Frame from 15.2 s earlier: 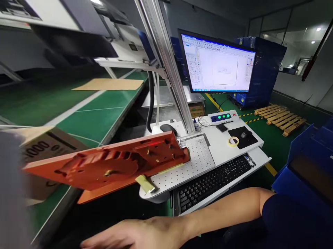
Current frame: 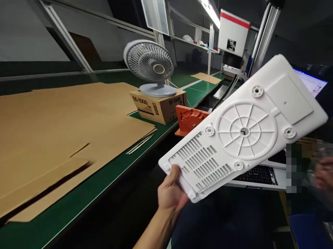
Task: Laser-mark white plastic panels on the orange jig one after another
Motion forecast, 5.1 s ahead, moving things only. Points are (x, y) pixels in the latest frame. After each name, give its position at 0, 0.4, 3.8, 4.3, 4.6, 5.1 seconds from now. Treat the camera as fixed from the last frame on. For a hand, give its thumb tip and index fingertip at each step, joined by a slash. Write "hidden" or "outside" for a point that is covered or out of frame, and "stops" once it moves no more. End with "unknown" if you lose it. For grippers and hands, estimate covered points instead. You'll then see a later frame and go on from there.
white plastic vented panel: (242, 135) (254, 128) hidden hidden (215, 167) (204, 136)
clear plastic bag: (316, 172) hidden hidden hidden hidden (241, 183)
left hand: (181, 161)/(186, 152) (221, 159)/(222, 160) unknown
right hand: (304, 171)/(305, 161) (250, 168)/(250, 165) unknown

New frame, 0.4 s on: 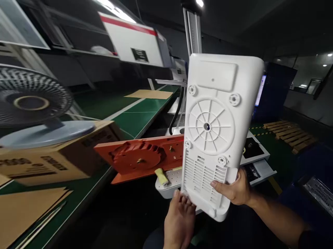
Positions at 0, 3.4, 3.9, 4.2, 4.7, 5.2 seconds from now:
white plastic vented panel: (214, 135) hidden hidden (177, 198) (150, 167) (153, 153)
clear plastic bag: hidden hidden hidden hidden (218, 199) (216, 184)

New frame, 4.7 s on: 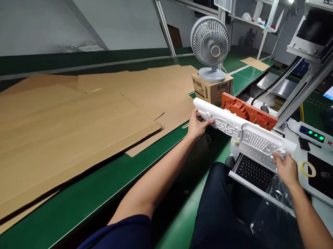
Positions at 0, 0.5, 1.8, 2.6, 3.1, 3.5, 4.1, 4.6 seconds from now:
white plastic vented panel: (242, 131) (244, 120) stops
clear plastic bag: (272, 210) (269, 186) (270, 191) outside (293, 247) (292, 246) (291, 244) (290, 241)
left hand: (215, 120)/(202, 108) (221, 110)/(213, 99) (223, 110)/(215, 101) (227, 174)/(229, 171) (226, 174)/(227, 172) (226, 173)/(226, 172) (227, 170)/(226, 171) (227, 170)/(227, 171)
right hand: (273, 152)/(276, 156) (268, 140)/(269, 144) (271, 136)/(276, 137) (295, 214)/(294, 213) (284, 189)/(282, 186) (290, 191)/(286, 196) (287, 191)/(286, 199) (287, 191)/(285, 198)

